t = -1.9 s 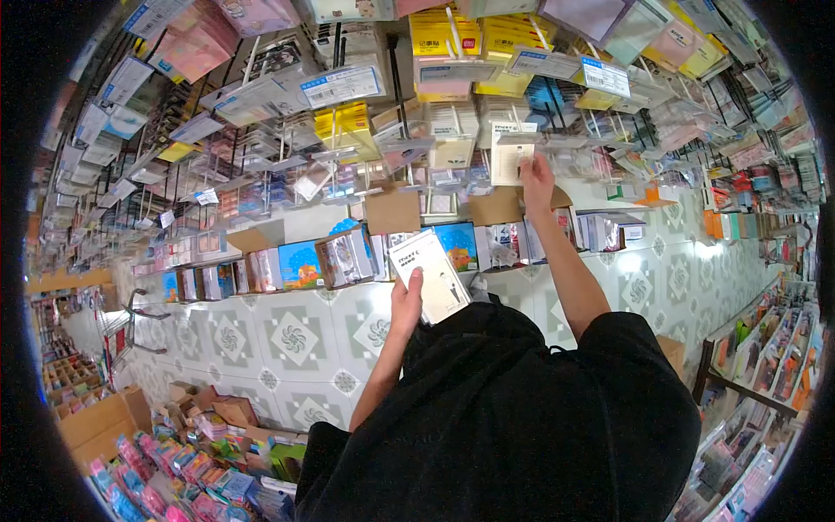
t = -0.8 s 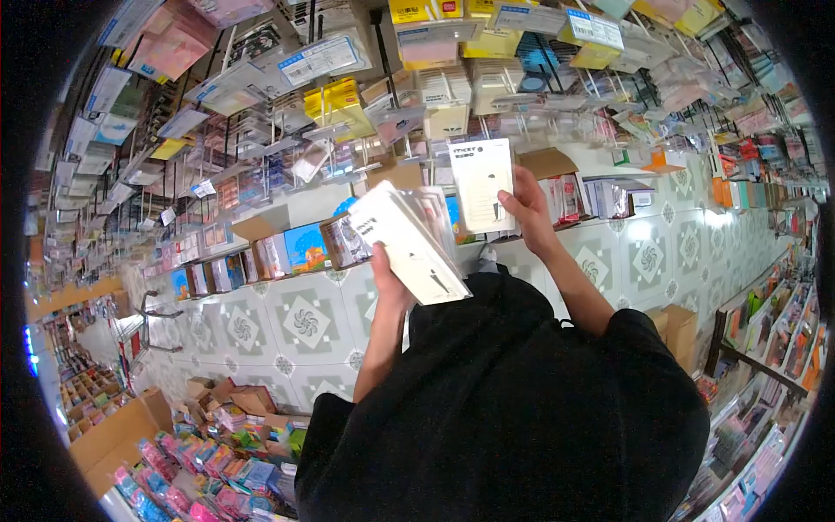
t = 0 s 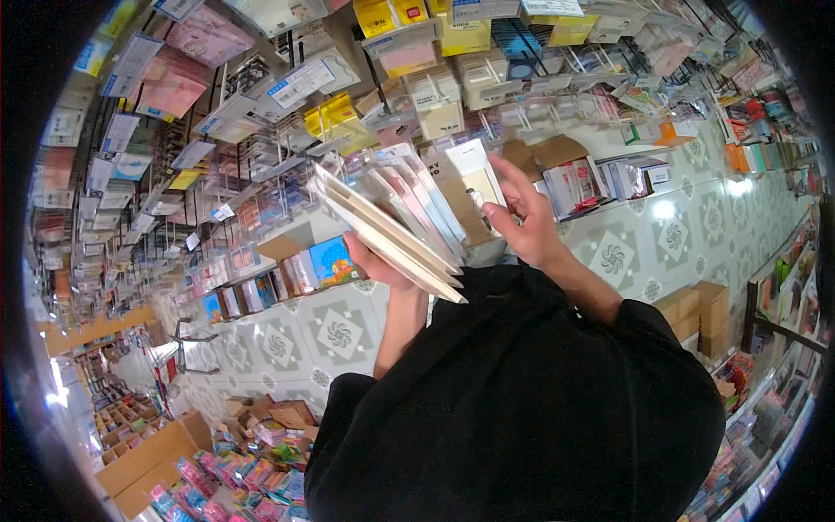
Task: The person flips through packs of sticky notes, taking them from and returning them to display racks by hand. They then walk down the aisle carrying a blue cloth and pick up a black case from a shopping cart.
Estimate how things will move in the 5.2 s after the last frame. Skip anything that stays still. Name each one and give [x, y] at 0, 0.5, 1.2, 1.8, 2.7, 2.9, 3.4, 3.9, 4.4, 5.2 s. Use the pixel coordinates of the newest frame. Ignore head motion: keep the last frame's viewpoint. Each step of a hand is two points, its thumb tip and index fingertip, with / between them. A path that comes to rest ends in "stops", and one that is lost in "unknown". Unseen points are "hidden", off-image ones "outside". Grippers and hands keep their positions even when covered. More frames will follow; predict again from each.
cream sticky memo pack: [470, 193] [496, 197] [526, 224] [520, 177] [534, 183] [538, 187] [540, 199] [542, 200] [525, 203] [489, 116]
cream sticky memo pack: [388, 239] [416, 223] [446, 223] [437, 256] [466, 251] [466, 254] [466, 255] [472, 245] [460, 232] [435, 232]
stack of sticky note packs: [408, 211] [438, 202] [474, 200] [461, 230] [487, 222] [488, 222] [490, 228] [496, 222] [484, 212] [450, 217]
left hand: [338, 235]/[373, 201] [365, 213]/[408, 180] [397, 206]/[443, 173] [394, 239]/[425, 208] [425, 243]/[452, 200] [427, 242]/[448, 206] [430, 239]/[457, 210] [431, 227]/[468, 195] [417, 221]/[450, 189] [404, 225]/[428, 204]
right hand: [489, 209]/[492, 157] [508, 179]/[513, 158] [513, 179]/[516, 183] [554, 151]/[546, 145] [548, 160]/[543, 148] [547, 168]/[543, 158] [550, 175]/[546, 168] [553, 171]/[551, 170] [531, 172]/[527, 170] [503, 100]/[498, 95]

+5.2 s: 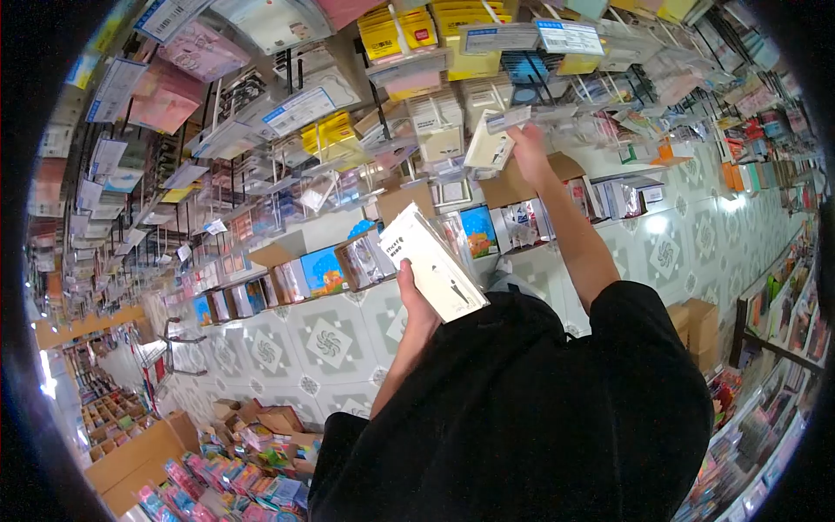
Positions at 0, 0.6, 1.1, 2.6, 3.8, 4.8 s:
cream sticky memo pack: [491, 142] [488, 135] [481, 134] [490, 137] [488, 124] [487, 108]
cream sticky memo pack: [432, 265] [424, 245] [420, 243] [440, 262] [450, 284] [418, 257]
stack of sticky note packs: [447, 251] [442, 237] [437, 235] [452, 257] [459, 274] [433, 243]
left hand: [401, 259]/[426, 235] [396, 246]/[421, 228] [392, 244]/[419, 231] [413, 263]/[440, 253] [424, 282]/[444, 273] [391, 256]/[412, 241]
right hand: [506, 126]/[501, 120] [504, 121]/[506, 108] [503, 120]/[510, 111] [507, 111]/[509, 108] [489, 108]/[501, 106] [461, 227]/[451, 225]

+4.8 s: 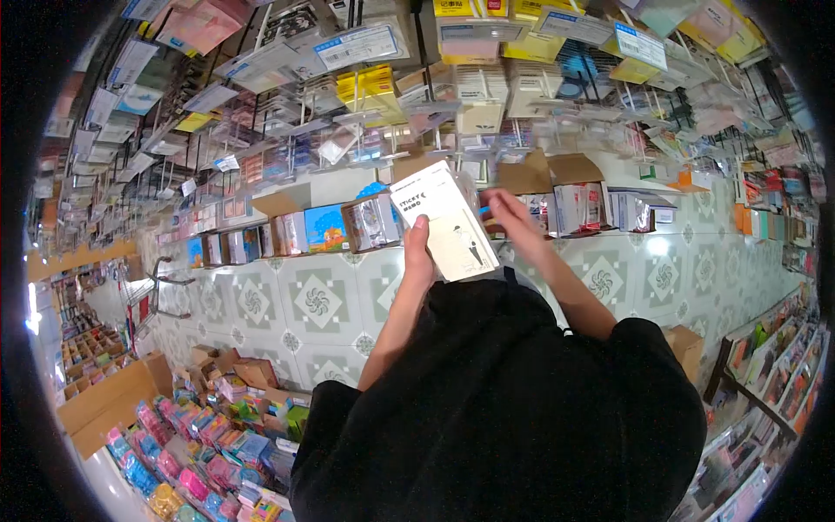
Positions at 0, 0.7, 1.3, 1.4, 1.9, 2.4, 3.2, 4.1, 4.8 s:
cream sticky memo pack: [445, 223] [471, 214] [528, 147] [532, 133] [537, 120] [537, 119] [534, 94] [534, 94] hidden
cream sticky memo pack: hidden [430, 193] [435, 220] [436, 223] [453, 226] [453, 226] [455, 220] [534, 129] [537, 118]
cream sticky memo pack: hidden hidden hidden hidden hidden hidden [422, 191] [440, 219] [452, 225]
stack of sticky note packs: [458, 214] [443, 192] [438, 221] [439, 224] [455, 226] [455, 226] [437, 205] [439, 222] [451, 228]
left hand: [414, 219]/[435, 208] [445, 201]/[449, 192] [417, 212]/[426, 208] [419, 215]/[427, 212] [439, 216]/[445, 215] [441, 216]/[448, 216] [451, 210]/[444, 202] [417, 217]/[431, 212] [428, 223]/[445, 224]
right hand: [491, 203]/[479, 199] [487, 212]/[493, 199] [538, 137]/[536, 133] [542, 127]/[540, 122] [550, 112]/[550, 109] [555, 112]/[554, 110] [487, 204]/[480, 202] [551, 128]/[550, 121] [551, 118]/[551, 110]

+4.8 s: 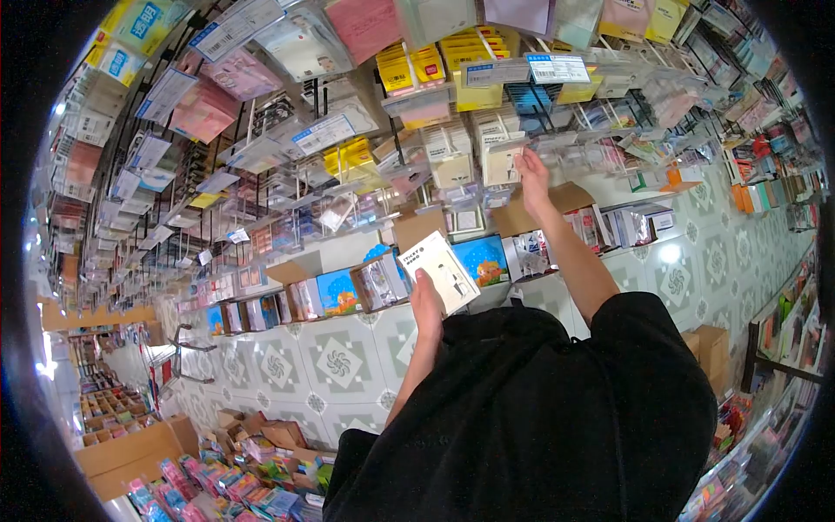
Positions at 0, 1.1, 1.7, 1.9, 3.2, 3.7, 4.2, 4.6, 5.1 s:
cream sticky memo pack: [504, 159] [504, 158] [495, 141] [495, 141] [495, 141] hidden hidden hidden hidden
cream sticky memo pack: [440, 273] [446, 270] [477, 255] [506, 246] [513, 168] [508, 159] stops
stack of sticky note packs: [440, 275] [446, 273] [474, 257] [498, 247] [447, 269] [439, 274] stops
left hand: [417, 274]/[434, 273] [425, 266]/[441, 266] [459, 243]/[472, 242] [488, 236]/[500, 239] [428, 262]/[450, 267] [420, 267]/[442, 271] stops
right hand: [516, 156]/[516, 149] [517, 150]/[521, 145] [506, 248]/[498, 245] [515, 262]/[514, 259] [523, 180]/[519, 171] [520, 166]/[516, 158] stops

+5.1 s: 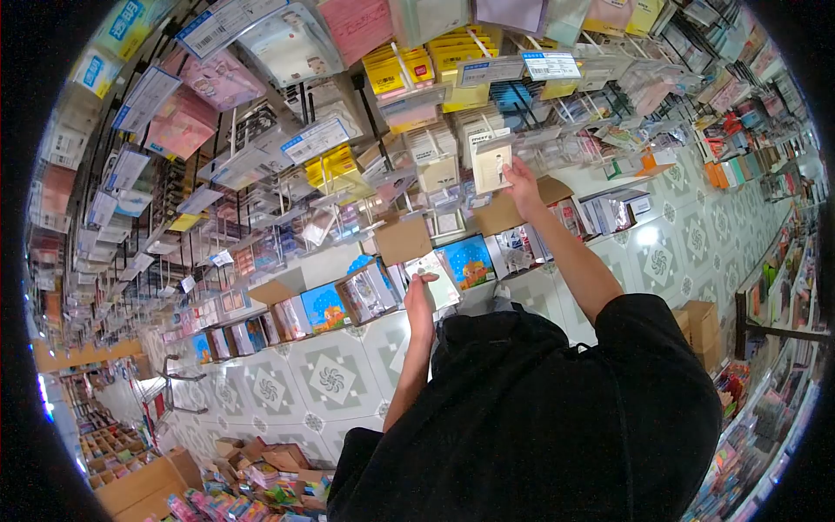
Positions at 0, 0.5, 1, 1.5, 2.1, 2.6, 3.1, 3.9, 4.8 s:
cream sticky memo pack: [492, 162] [491, 160] [491, 161] [492, 164] [495, 269] [534, 292] [526, 305] [523, 303] [509, 289]
stack of sticky note packs: [433, 282] [431, 282] [430, 283] [435, 279] [465, 250] [521, 245] [530, 247] [525, 249] [497, 236]
left hand: [413, 277]/[436, 280] [413, 278]/[435, 280] [412, 279]/[434, 282] [419, 275]/[439, 279] [459, 252]/[464, 251] [518, 258]/[514, 263] [523, 259]/[520, 262] [522, 265]/[521, 261] [503, 256]/[496, 253]
right hand: [505, 166]/[499, 159] [505, 164]/[502, 157] [504, 163]/[501, 157] [504, 168]/[501, 161] [505, 273]/[501, 266] [536, 270]/[532, 261] [534, 279]/[531, 268] [526, 285]/[525, 273] [515, 262]/[513, 252]

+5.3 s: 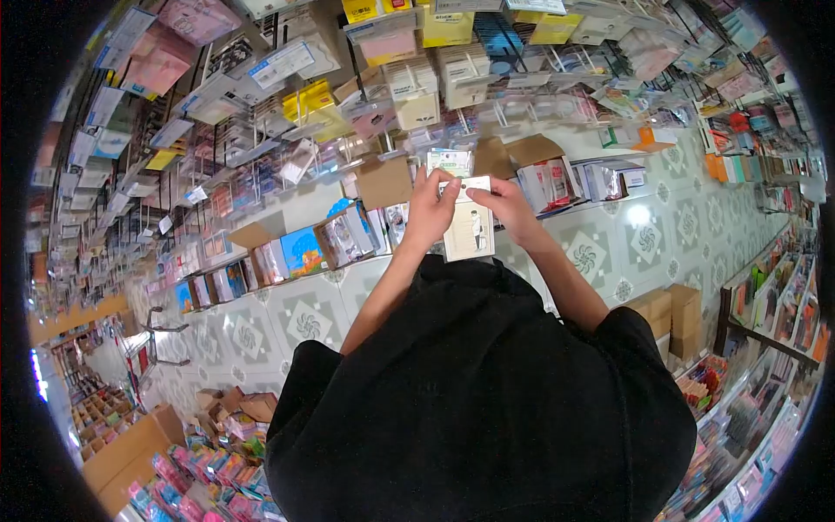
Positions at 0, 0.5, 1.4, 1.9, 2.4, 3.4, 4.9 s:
cream sticky memo pack: [467, 221] [465, 189] [465, 101] [466, 96] [464, 87] stops
stack of sticky note packs: [449, 168] [427, 157] [414, 202] [413, 212] [405, 191] [438, 173] [478, 312]
left hand: [457, 185]/[451, 184] [441, 175]/[434, 173] [427, 204]/[422, 206] [424, 213]/[418, 213] [413, 201]/[391, 175] [426, 188]/[419, 170] [494, 345]/[477, 262]
right hand: [473, 193]/[463, 189] [466, 167]/[461, 165] [479, 91]/[480, 82] [475, 80]/[484, 70] [452, 174]/[445, 176] [475, 173]/[463, 170] [500, 308]/[482, 290]

